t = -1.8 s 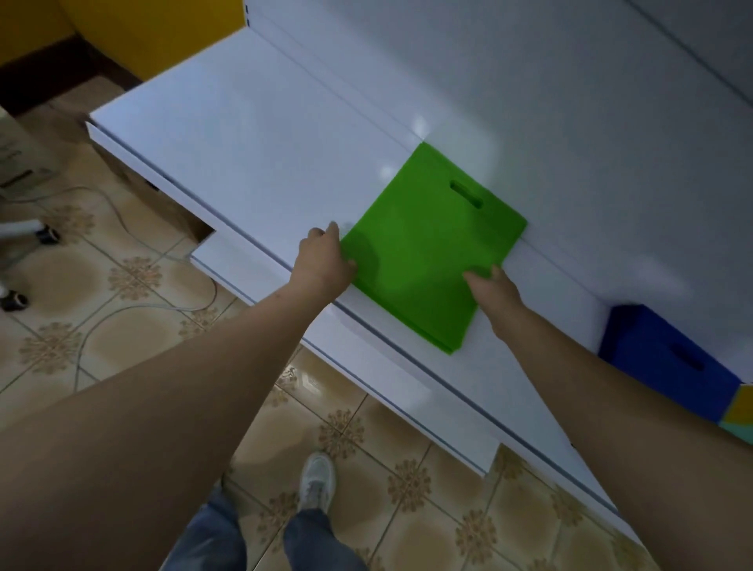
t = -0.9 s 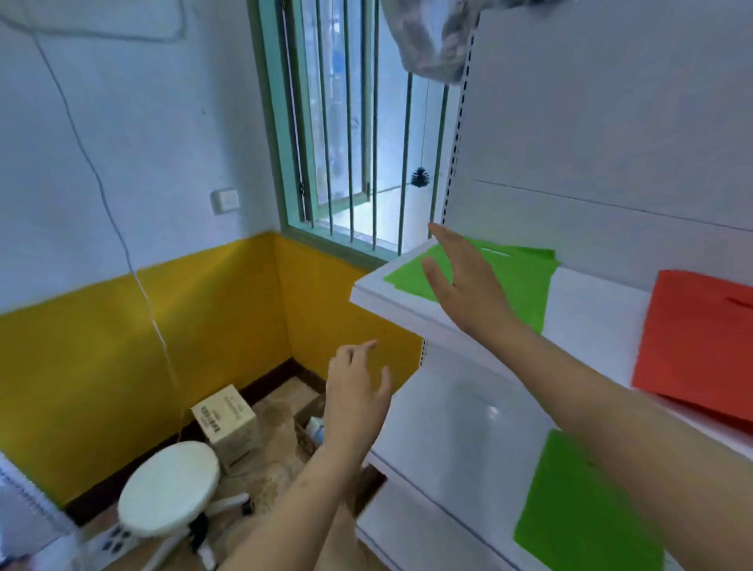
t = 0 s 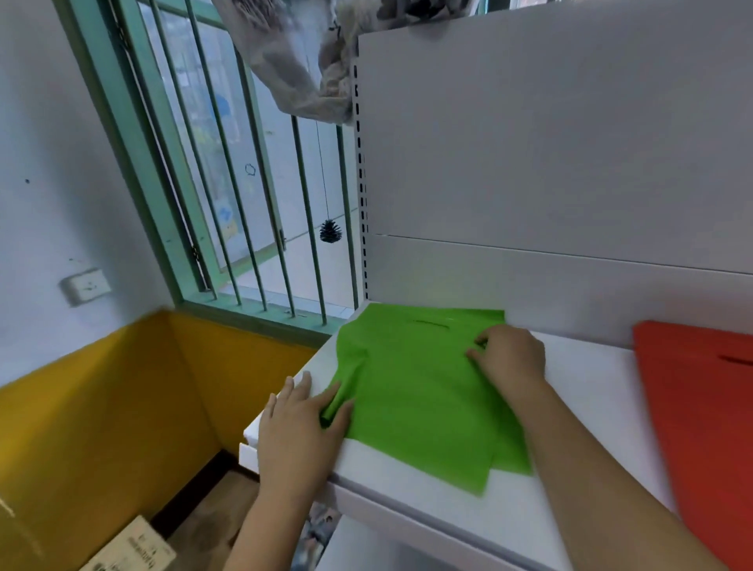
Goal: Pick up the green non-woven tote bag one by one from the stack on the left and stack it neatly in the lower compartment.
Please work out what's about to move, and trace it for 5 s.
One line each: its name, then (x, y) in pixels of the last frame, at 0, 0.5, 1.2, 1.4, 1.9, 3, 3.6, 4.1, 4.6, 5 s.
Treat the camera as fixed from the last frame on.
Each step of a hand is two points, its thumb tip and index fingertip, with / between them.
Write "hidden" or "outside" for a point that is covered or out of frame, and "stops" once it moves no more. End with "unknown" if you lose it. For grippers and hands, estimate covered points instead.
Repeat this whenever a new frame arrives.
green non-woven tote bag: (414, 394) (413, 400) (386, 382) (376, 418) outside outside outside outside outside outside
left hand: (349, 396)/(336, 373) (334, 390)/(347, 375) (306, 407)/(303, 356) (285, 440)/(274, 361) outside outside outside outside outside outside
right hand: (468, 345)/(480, 340) (466, 352)/(483, 339) (452, 306)/(443, 308) (444, 295)/(439, 299) (411, 410)/(408, 396) outside outside outside outside/(535, 554) outside/(402, 525)

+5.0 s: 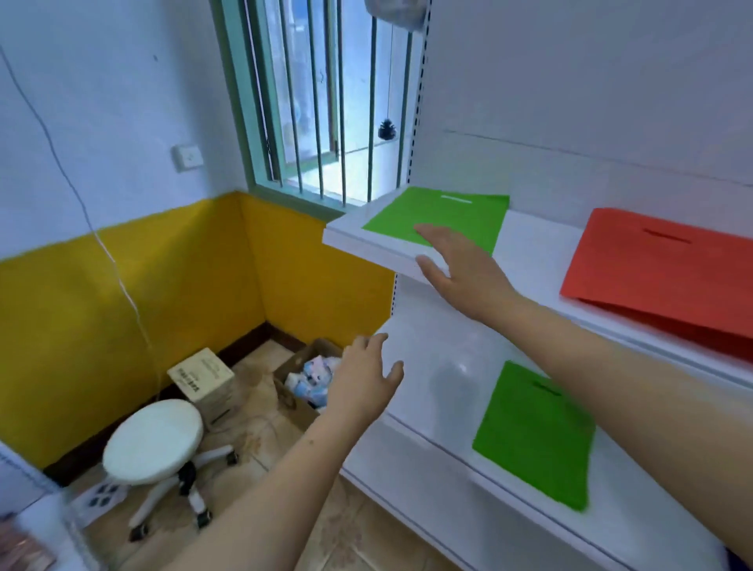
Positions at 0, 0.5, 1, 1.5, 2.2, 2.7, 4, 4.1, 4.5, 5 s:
green non-woven tote bag: (445, 217) (445, 217) (445, 217) (441, 222) (421, 248) (425, 328) (539, 437) (538, 429) (547, 425) (543, 424)
left hand: (401, 356)/(384, 330) (398, 224)/(391, 210) (416, 221)/(396, 205) (394, 199)/(399, 197) (373, 238)/(363, 216) (380, 342)/(381, 343) (484, 446)/(486, 444) (487, 435)/(491, 434) (498, 423)/(489, 409) (496, 427)/(486, 415)
right hand: (421, 258)/(418, 227) (490, 200)/(512, 175) (470, 210)/(486, 210) (481, 202)/(486, 205) (491, 211)/(494, 191) (492, 294)/(494, 288) (598, 438)/(604, 434) (586, 424)/(605, 415) (563, 461)/(594, 454) (571, 455)/(576, 463)

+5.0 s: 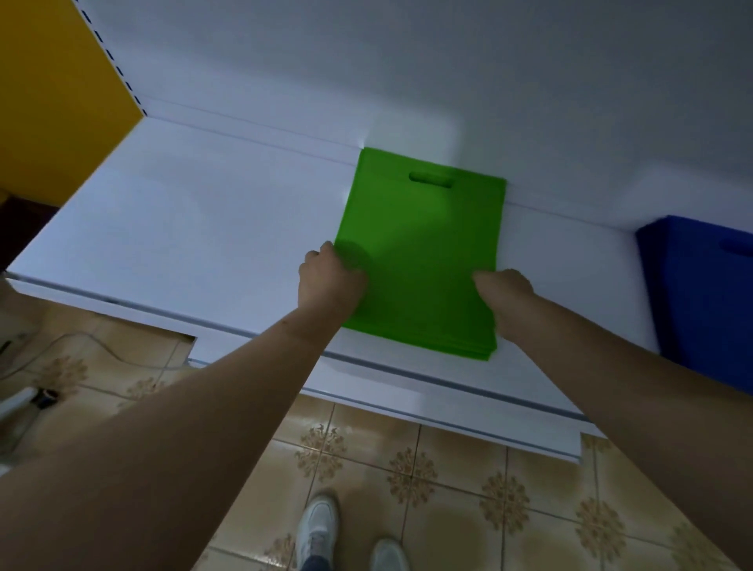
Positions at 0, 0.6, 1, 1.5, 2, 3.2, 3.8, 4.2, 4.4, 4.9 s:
green non-woven tote bag: (421, 251) (436, 255) stops
left hand: (350, 274)/(334, 257) (373, 246)/(325, 183) unknown
right hand: (470, 280)/(478, 286) (462, 215)/(505, 190) unknown

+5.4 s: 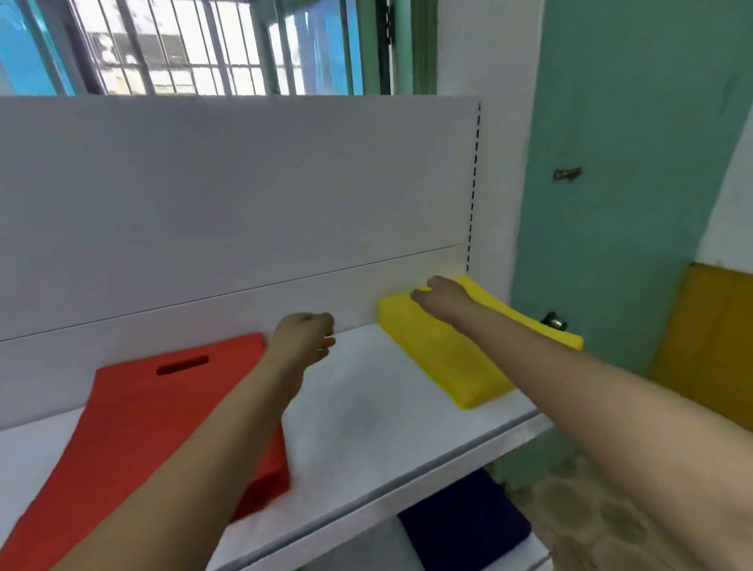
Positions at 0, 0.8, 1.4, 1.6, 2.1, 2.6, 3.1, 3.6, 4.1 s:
left hand: (327, 321)/(332, 327) (419, 299)/(389, 309) (412, 309)/(390, 316) (415, 308)/(391, 315) (431, 316)/(393, 311) (452, 324)/(419, 333) (524, 542)/(544, 546) (424, 540)/(412, 559) (434, 524)/(424, 550)
right hand: (412, 288)/(429, 283) (471, 284)/(473, 286) (411, 292)/(427, 300) (410, 293)/(433, 303) (427, 269)/(449, 284) (495, 295)/(506, 298) (613, 439)/(608, 445) (504, 498)/(512, 504) (502, 498)/(506, 502)

